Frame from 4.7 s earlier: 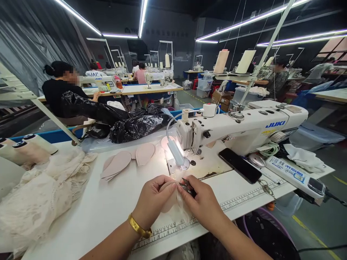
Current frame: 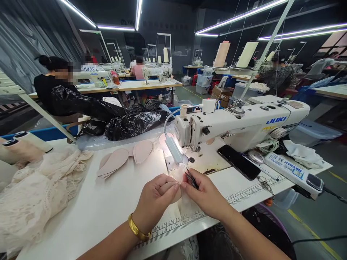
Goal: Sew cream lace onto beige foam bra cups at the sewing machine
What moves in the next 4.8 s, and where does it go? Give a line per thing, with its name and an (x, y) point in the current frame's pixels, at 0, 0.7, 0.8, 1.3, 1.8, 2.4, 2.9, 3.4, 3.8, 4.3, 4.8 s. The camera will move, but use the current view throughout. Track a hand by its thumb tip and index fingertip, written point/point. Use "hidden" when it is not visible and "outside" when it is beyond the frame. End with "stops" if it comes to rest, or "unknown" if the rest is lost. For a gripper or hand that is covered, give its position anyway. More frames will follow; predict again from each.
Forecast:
black thread snips: (192, 180) (194, 180) (193, 181) (198, 185) (188, 186) (185, 184) (184, 183) (181, 183) (195, 182) (200, 181) (198, 173)
right hand: (181, 181)/(187, 187) (183, 181)/(186, 186) (182, 182)/(187, 188) (187, 183)/(193, 187) (187, 187)/(184, 181) (188, 185)/(184, 182) (188, 184)/(184, 181) (190, 185)/(182, 181) (186, 184)/(185, 174) (190, 181)/(188, 178) (188, 174)/(191, 180)

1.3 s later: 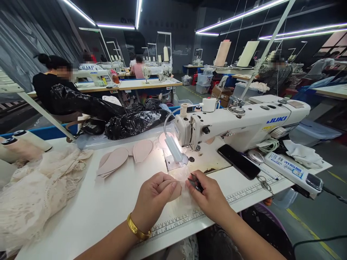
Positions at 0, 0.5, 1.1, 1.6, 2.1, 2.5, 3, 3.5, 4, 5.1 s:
black thread snips: (197, 184) (187, 185) (185, 184) (184, 183) (181, 182) (195, 181) (200, 180) (198, 173) (194, 175) (198, 181)
right hand: (187, 183)/(192, 187) (186, 186)/(184, 181) (187, 184)/(184, 182) (187, 184)/(184, 180) (189, 185)/(182, 181) (185, 183)/(185, 174) (190, 180)/(188, 177) (188, 174)/(191, 180) (184, 180)/(189, 184) (187, 182)/(190, 187)

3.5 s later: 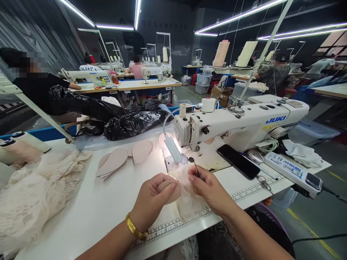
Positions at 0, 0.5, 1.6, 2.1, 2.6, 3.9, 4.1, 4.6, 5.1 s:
black thread snips: (198, 173) (194, 176) (198, 182) (199, 185) (195, 188) (196, 181) (197, 173) (198, 181) (203, 189)
beige foam bra cup with cream lace attached: (176, 193) (177, 199) (180, 195) (179, 195) (180, 196) (175, 192) (175, 192) (187, 218) (176, 210)
left hand: (178, 183)/(177, 188) (180, 187)/(179, 192) (177, 188)/(179, 193) (177, 189)/(179, 193) (181, 190)/(181, 194) (176, 182)/(176, 187) (178, 185)/(176, 190) (189, 198)/(181, 187) (178, 186)/(175, 190)
right hand: (188, 174)/(191, 180) (183, 180)/(188, 185) (186, 183)/(190, 187) (189, 184)/(193, 185) (187, 188)/(186, 192) (186, 179)/(190, 186) (188, 172)/(190, 181) (189, 181)/(189, 195) (191, 192)/(189, 191)

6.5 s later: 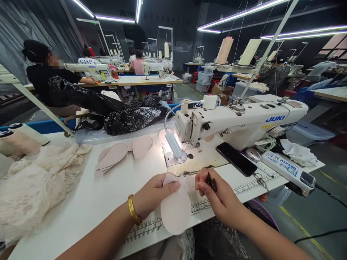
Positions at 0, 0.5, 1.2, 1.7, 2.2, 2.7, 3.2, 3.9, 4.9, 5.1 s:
black thread snips: (211, 183) (200, 196) (208, 191) (213, 188) (195, 190) (197, 187) (200, 186) (210, 180) (208, 185) (199, 181)
beige foam bra cup with cream lace attached: (176, 206) (174, 213) (180, 214) (166, 198) (176, 204) (175, 199) (175, 206) (174, 211) (172, 211) (179, 197)
left hand: (182, 182)/(177, 190) (182, 188)/(176, 193) (188, 193)/(180, 197) (174, 173)/(170, 184) (173, 177)/(174, 184) (178, 178)/(180, 175) (181, 190)/(179, 190) (186, 197)/(181, 191) (186, 197)/(180, 190) (182, 190)/(174, 177)
right hand: (201, 181)/(203, 189) (190, 196)/(186, 194) (192, 198)/(192, 204) (202, 182)/(204, 191) (184, 189)/(188, 197) (185, 187)/(187, 192) (193, 184)/(192, 187) (200, 179)/(194, 171) (196, 183)/(193, 179) (186, 181)/(190, 191)

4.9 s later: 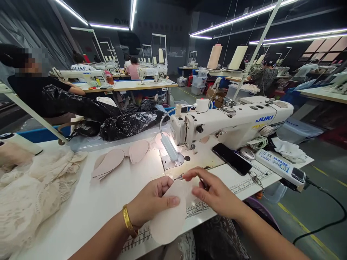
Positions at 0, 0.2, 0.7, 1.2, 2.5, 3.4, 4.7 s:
black thread snips: (204, 185) (195, 182) (199, 180) (192, 193) (202, 173) (206, 162) (206, 162)
beige foam bra cup with cream lace attached: (170, 214) (177, 199) (169, 207) (168, 210) (169, 214) (181, 208) (186, 202)
left hand: (183, 199)/(178, 192) (179, 191)/(171, 180) (176, 185)/(173, 198) (177, 189)/(180, 196) (175, 190)/(173, 202) (167, 185)/(169, 186) (171, 200)/(182, 193)
right hand: (192, 184)/(190, 181) (182, 183)/(187, 192) (188, 176)/(191, 182) (186, 190)/(180, 192) (197, 171)/(197, 171) (183, 195)/(185, 200) (193, 198)/(198, 170)

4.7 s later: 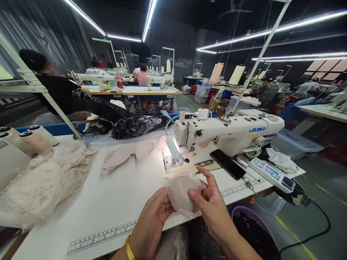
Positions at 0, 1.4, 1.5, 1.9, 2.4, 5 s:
beige foam bra cup with cream lace attached: (184, 194) (176, 185) (176, 185) (179, 180) (180, 183) (183, 175)
left hand: (172, 188)/(181, 187) (174, 164)/(174, 166) (174, 164)/(173, 167) (174, 173)/(173, 188) (169, 172)/(177, 173) (175, 177)/(175, 183)
right hand: (191, 190)/(197, 169) (187, 185)/(190, 171) (185, 187)/(188, 171) (190, 186)/(194, 169) (191, 183)/(193, 168) (187, 164)/(178, 165)

